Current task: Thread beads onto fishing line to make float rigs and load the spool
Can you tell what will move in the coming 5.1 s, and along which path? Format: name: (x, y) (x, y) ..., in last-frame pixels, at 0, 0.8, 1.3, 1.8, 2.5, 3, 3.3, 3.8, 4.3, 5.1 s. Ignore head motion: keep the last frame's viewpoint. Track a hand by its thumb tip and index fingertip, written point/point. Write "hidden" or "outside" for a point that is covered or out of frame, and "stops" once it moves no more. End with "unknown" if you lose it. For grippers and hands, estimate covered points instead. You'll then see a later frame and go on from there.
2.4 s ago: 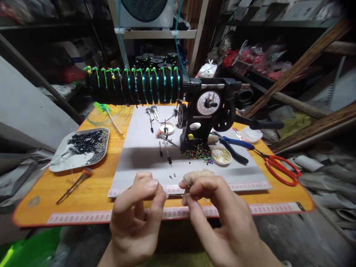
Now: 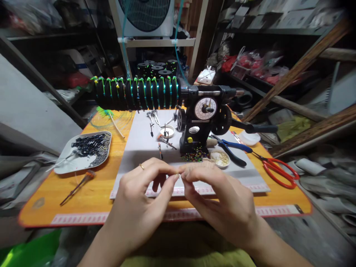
fishing line rig with beads: (180, 174) (174, 171) (173, 175) (173, 175) (166, 170) (162, 171) (161, 172) (163, 169) (165, 171) (163, 173)
left hand: (173, 177)/(178, 179) (172, 173)/(172, 179) (169, 175)/(169, 182) (167, 178)/(170, 181) (158, 174)/(162, 177) (164, 170)/(157, 173) (164, 168)/(157, 172) (167, 173)/(160, 172) (169, 176)/(163, 174) (164, 175)/(160, 175)
right hand: (190, 185)/(182, 182) (182, 176)/(177, 172) (176, 183)/(172, 180) (176, 180)/(176, 184) (174, 174)/(169, 176) (172, 173)/(166, 173) (173, 178)/(170, 173) (170, 174)/(164, 171) (169, 174)/(167, 175) (170, 174)/(166, 177)

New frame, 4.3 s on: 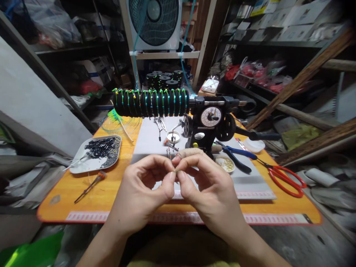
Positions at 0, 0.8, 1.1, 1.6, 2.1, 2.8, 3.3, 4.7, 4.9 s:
fishing line rig with beads: (176, 172) (174, 174) (174, 174) (175, 173) (175, 173) (175, 176) (178, 177) (181, 182) (179, 182)
left hand: (180, 177)/(175, 175) (175, 177)/(171, 176) (172, 174)/(170, 174) (171, 175)/(172, 177) (174, 176)/(174, 178) (176, 174)/(170, 178) (175, 175)/(174, 178) (173, 185)/(180, 187) (169, 187)/(176, 189)
right hand: (180, 175)/(178, 175) (180, 175)/(177, 177) (179, 178)/(177, 170) (182, 174)/(178, 173) (182, 174)/(179, 173) (180, 176)/(178, 176) (185, 182)/(182, 179) (188, 184)/(188, 190) (186, 184)/(185, 188)

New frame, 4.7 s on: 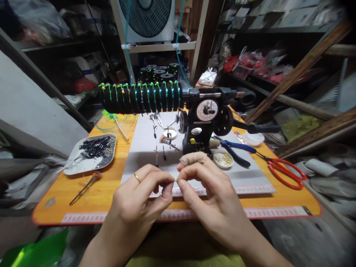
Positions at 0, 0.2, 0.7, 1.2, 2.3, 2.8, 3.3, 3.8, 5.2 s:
left hand: (167, 184)/(174, 186) (164, 186)/(169, 188) (163, 184)/(166, 189) (167, 184)/(171, 187) (166, 187)/(173, 175) (172, 187)/(184, 180) (177, 187)/(183, 189) (174, 183)/(179, 188) (160, 186)/(164, 188)
right hand: (183, 182)/(182, 188) (180, 182)/(179, 187) (180, 185)/(177, 187) (184, 184)/(179, 184) (185, 180)/(182, 186) (185, 177)/(189, 181) (192, 187)/(175, 182) (191, 189)/(177, 181) (181, 186)/(178, 187)

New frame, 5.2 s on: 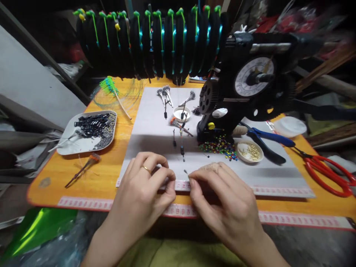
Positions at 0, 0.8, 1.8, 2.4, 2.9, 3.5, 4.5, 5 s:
fishing line rig with beads: (184, 175) (187, 173) (195, 173) (197, 174) (199, 173) (190, 170) (188, 104) (193, 85)
row of black spools with green line: (151, 43) (151, 43) (151, 43) (151, 43) (151, 43) (151, 43) (147, 62) (150, 61)
left hand: (168, 178)/(173, 181) (169, 177)/(173, 181) (168, 175)/(173, 176) (168, 174)/(173, 176) (169, 173)/(174, 176) (164, 163)/(174, 168) (171, 79)/(177, 88) (175, 62)/(180, 55)
right hand: (196, 181)/(192, 183) (196, 178)/(193, 183) (205, 181)/(202, 184) (208, 184)/(205, 183) (208, 183)/(206, 183) (208, 178)/(207, 181) (205, 116)/(199, 123) (208, 98)/(203, 105)

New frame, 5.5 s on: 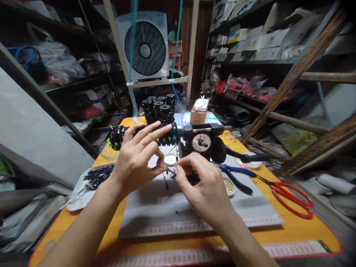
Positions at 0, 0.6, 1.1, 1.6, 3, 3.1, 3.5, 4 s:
fishing line rig with beads: (171, 165) (180, 215) (183, 217) (185, 218) (180, 218) (182, 217) stops
left hand: (159, 157)/(160, 164) (160, 223)/(165, 227) (162, 224)/(166, 228) (176, 233)/(180, 232) (161, 224)/(165, 231) (161, 225)/(165, 231) (161, 223)/(165, 231) (164, 225)/(166, 232)
right hand: (182, 169)/(179, 175) (194, 219)/(192, 224) (197, 230)/(194, 231) (197, 227)/(195, 229) (195, 231)/(191, 230) (195, 230)/(191, 230) stops

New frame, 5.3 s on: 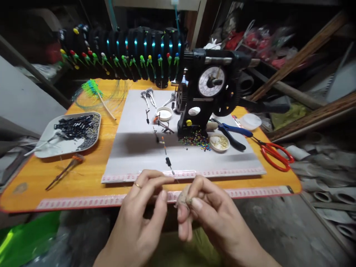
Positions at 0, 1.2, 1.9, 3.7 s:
red-handled scissors: (274, 153) (274, 153) (277, 154) (281, 162)
fishing line rig with beads: (172, 172) (175, 174) (173, 178) (165, 174)
left hand: (164, 196)/(176, 190) (195, 190)/(196, 199) (193, 195)/(194, 198) (173, 200)/(186, 215)
right hand: (191, 201)/(191, 208) (199, 249)/outside (283, 155)/(280, 145) (282, 164)/(278, 152)

